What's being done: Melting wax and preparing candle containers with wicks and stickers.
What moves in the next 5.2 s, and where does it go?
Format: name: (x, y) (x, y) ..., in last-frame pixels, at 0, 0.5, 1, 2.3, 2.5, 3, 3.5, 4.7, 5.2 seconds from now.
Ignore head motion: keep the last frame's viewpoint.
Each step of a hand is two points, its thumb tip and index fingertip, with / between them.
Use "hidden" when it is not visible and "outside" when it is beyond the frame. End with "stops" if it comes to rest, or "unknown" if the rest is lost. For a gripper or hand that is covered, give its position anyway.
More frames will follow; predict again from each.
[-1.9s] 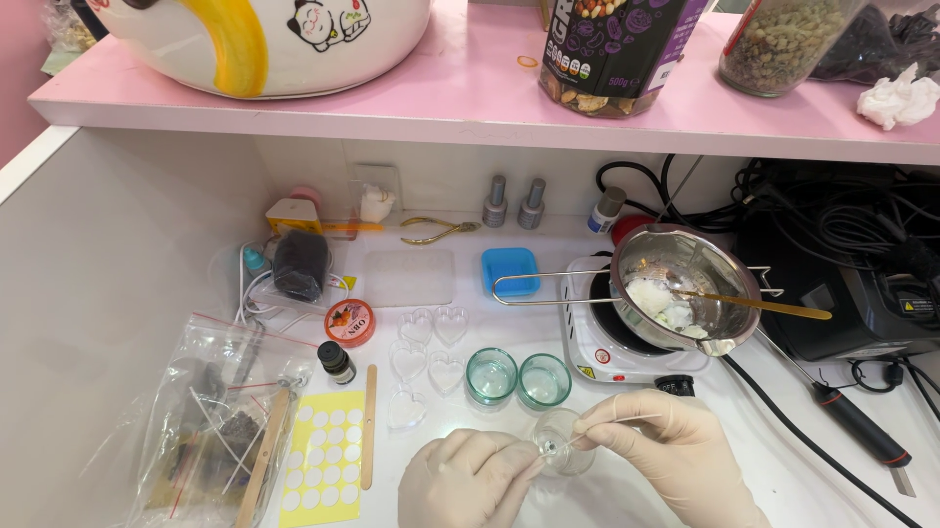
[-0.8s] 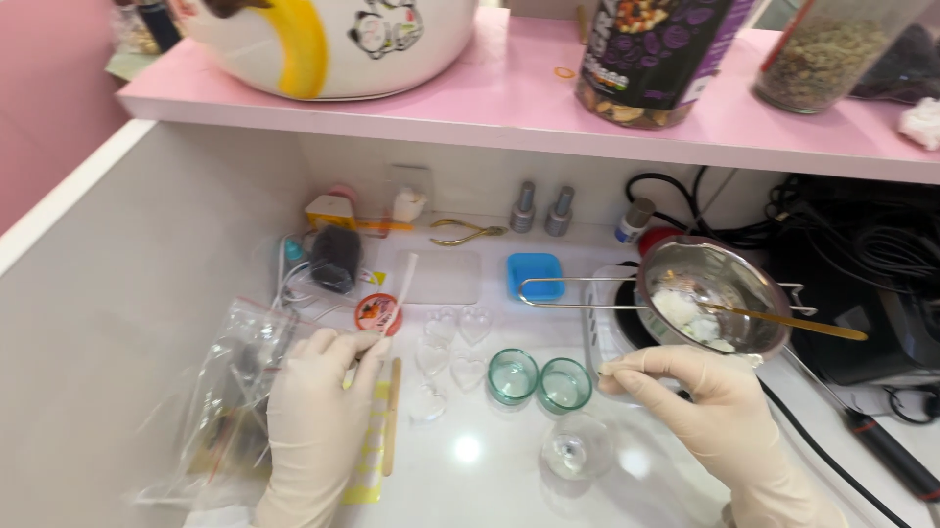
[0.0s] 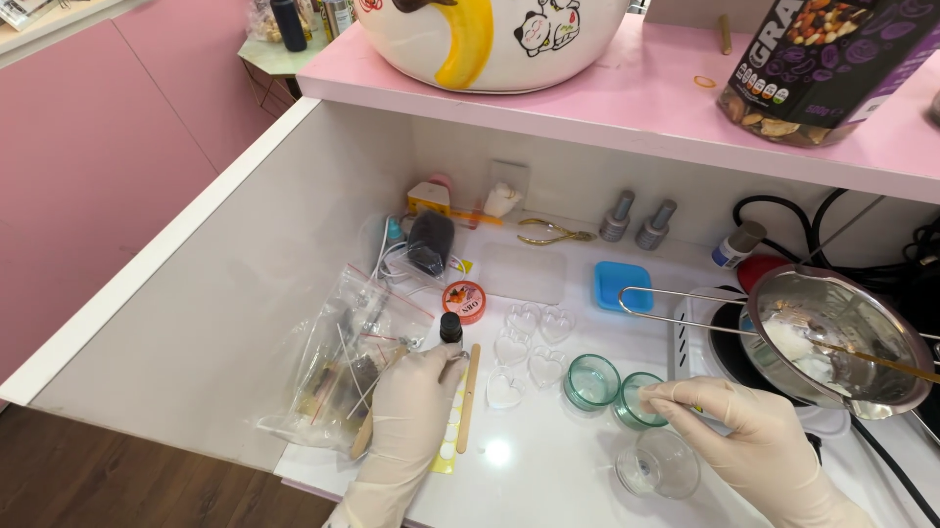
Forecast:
yellow sheet of round white stickers: (449, 431) (449, 431) (449, 421) (493, 433) (587, 455) (631, 392) (627, 382) (469, 454) (469, 454)
small round white adhesive dot: hidden hidden hidden hidden hidden hidden hidden (460, 384) (590, 409)
left hand: (460, 367)/(454, 355) (454, 401)/(445, 387) (461, 394)/(448, 387) (459, 365)/(463, 368) (553, 385)/(557, 383) (582, 407)/(583, 367) (569, 413)/(558, 370) (443, 383)/(457, 383) (574, 408)/(571, 423)
right hand: (662, 416)/(651, 400) (668, 421)/(659, 402) (667, 424)/(656, 404) (627, 429)/(614, 404) (595, 440)/(577, 426) (645, 374)/(622, 366) (624, 404)/(611, 354) (508, 441)/(496, 394) (620, 427)/(605, 432)

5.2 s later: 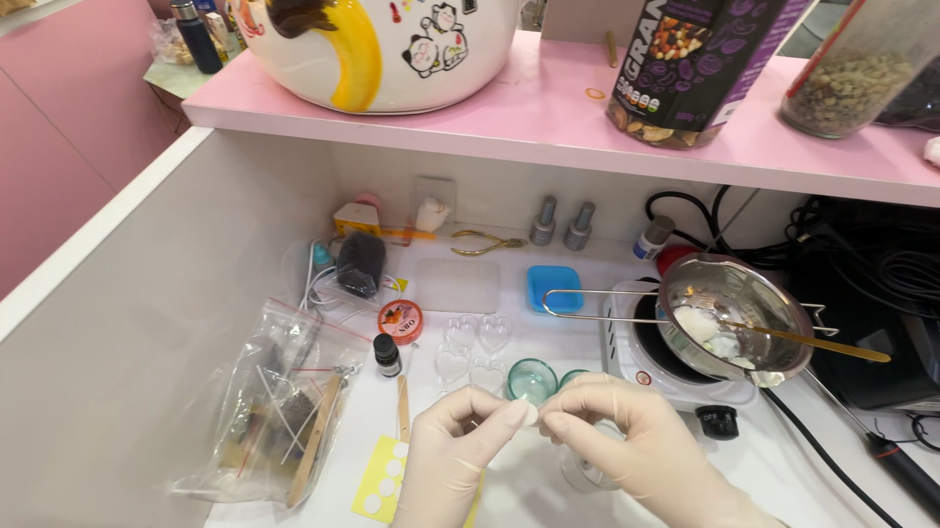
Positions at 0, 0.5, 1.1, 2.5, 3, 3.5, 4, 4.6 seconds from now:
small round white adhesive dot: (529, 414) (555, 417) (560, 411) (568, 440) (578, 435) (586, 433) (584, 420) (563, 385)
left hand: (514, 415)/(513, 430) (539, 418)/(545, 424) (540, 418)/(554, 425) (563, 453)/(566, 456) (574, 451)/(578, 452) (578, 447)/(582, 450) (578, 429)/(582, 445) (557, 399)/(571, 399)
right hand: (556, 428)/(544, 435) (574, 427)/(569, 432) (575, 432)/(564, 411) (579, 471)/(577, 454) (585, 459)/(583, 450) (591, 446)/(590, 446) (591, 433)/(588, 432) (583, 405)/(572, 393)

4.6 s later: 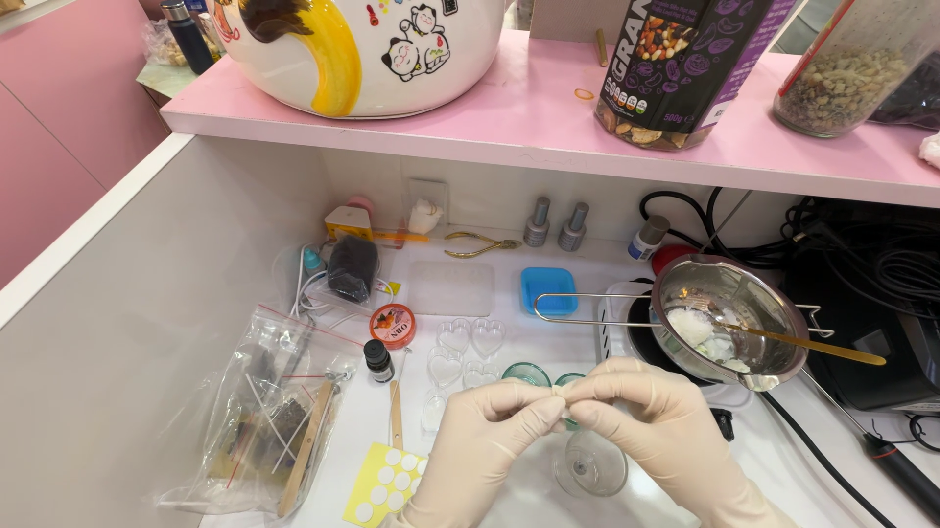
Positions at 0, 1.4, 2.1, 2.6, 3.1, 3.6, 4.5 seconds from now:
small round white adhesive dot: (560, 396) hidden hidden hidden (595, 357) (606, 362) (596, 345)
metal tweezers: hidden hidden (482, 380) (638, 336) (747, 372) (748, 376) (721, 335)
left hand: (553, 411)/(567, 411) (312, 409)/(294, 413) (469, 467)/(469, 456) (594, 421)/(604, 419) (577, 351)/(599, 360) (595, 358)/(607, 363) (592, 359)/(604, 345)
right hand: (580, 416)/(569, 404) (317, 321)/(321, 326) (517, 381)/(521, 370) (632, 354)/(605, 292) (665, 390)/(700, 360) (667, 385)/(680, 370) (661, 350)/(677, 326)

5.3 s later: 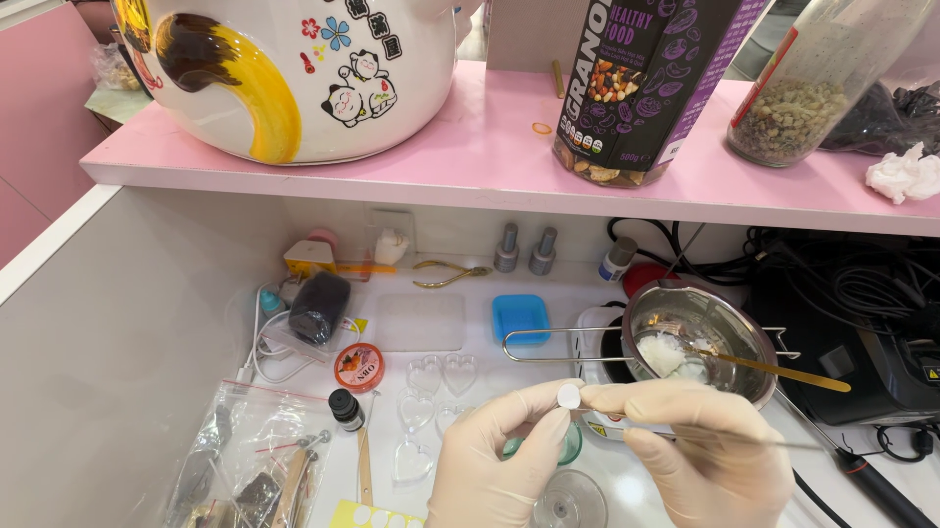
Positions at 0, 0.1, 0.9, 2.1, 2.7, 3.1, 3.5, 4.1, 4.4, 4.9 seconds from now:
small round white adhesive dot: (568, 396) (570, 395) (563, 365) (557, 356) (533, 364) (516, 379) (322, 349) (294, 361) (310, 335) (346, 319)
metal tweezers: (702, 433) (704, 441) (677, 381) (669, 341) (632, 384) (639, 361) (413, 302) (385, 278) (387, 270) (397, 305)
left hand: (559, 428)/(576, 394) (563, 426)/(574, 393) (553, 396)/(575, 366) (546, 377)/(569, 353) (522, 391)/(544, 366) (503, 403)/(525, 377) (313, 379)/(329, 343) (287, 389)/(306, 352) (298, 356)/(320, 330) (337, 333)/(357, 315)
right hand: (626, 443)/(648, 413) (617, 442)/(647, 415) (610, 380)/(605, 373) (607, 350)/(623, 338) (564, 381)/(568, 369) (583, 366)/(599, 356) (403, 325)/(409, 314) (382, 300)/(407, 296) (379, 296)/(385, 287) (406, 337)/(428, 332)

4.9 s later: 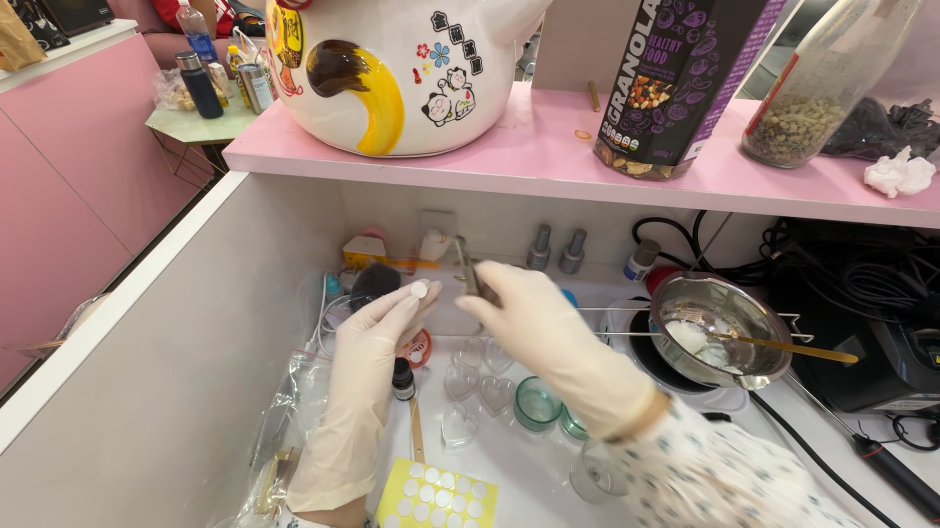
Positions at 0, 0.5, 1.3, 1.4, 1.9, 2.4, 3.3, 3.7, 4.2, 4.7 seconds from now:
white candle wick with metal tab: hidden hidden hidden hidden hidden hidden (559, 448) (643, 386) (650, 386) (629, 414)
small round white adhesive dot: (419, 289) (527, 349) (486, 336) (452, 324) (353, 329) (348, 342) (496, 379) (554, 369) (569, 371) (573, 377)
metal tweezers: (468, 273) (669, 410) (692, 501) (714, 518) hidden hidden hidden hidden hidden hidden
left hand: (414, 299)/(425, 287) (517, 360)/(541, 349) (479, 351)/(497, 335) (447, 340)/(461, 319) (345, 345)/(360, 324) (337, 360)/(358, 337) (487, 395)/(507, 379) (546, 385)/(560, 365) (565, 388)/(575, 371) (566, 394)/(577, 375)
right hand: (468, 306)/(486, 303) (631, 431)/(635, 408) (686, 489)/(690, 478) (642, 455)/(657, 455) (413, 435)/(416, 433) (407, 426)/(408, 425) (539, 442)/(529, 423) (616, 390)/(620, 376) (620, 388)/(630, 374) (603, 402)/(609, 386)

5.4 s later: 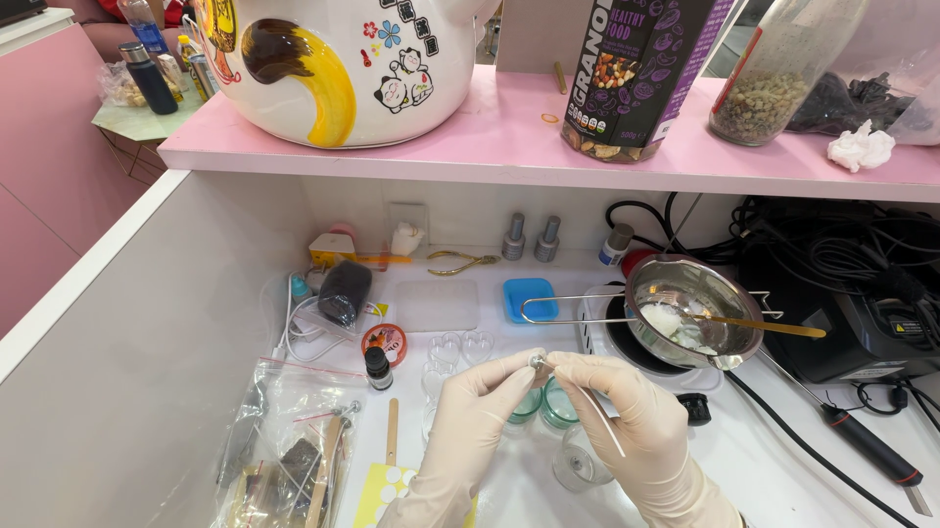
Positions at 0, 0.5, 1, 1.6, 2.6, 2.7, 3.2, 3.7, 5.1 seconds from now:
white candle wick with metal tab: (587, 399) (586, 401) (588, 391) (602, 355) (603, 408) (575, 429) (595, 408) (598, 374) (620, 347)
small round white adhesive dot: (538, 359) (538, 360) (542, 371) (548, 374) (548, 373) (546, 371) (549, 373) (559, 379) (554, 363)
left hand: (528, 380)/(542, 359) (533, 382)/(543, 359) (541, 413)/(556, 366) (529, 387)/(554, 377) (539, 395)/(554, 374) (537, 388)/(551, 371) (533, 395)/(555, 379) (539, 406)/(565, 387) (523, 377)/(540, 354)
right hand: (560, 385)/(566, 369) (558, 393)/(562, 372) (551, 387)/(553, 367) (561, 378)/(560, 366) (562, 397)/(563, 376) (559, 397)/(557, 374) (558, 393)/(562, 370) (571, 387)/(573, 372) (590, 363)/(565, 372)

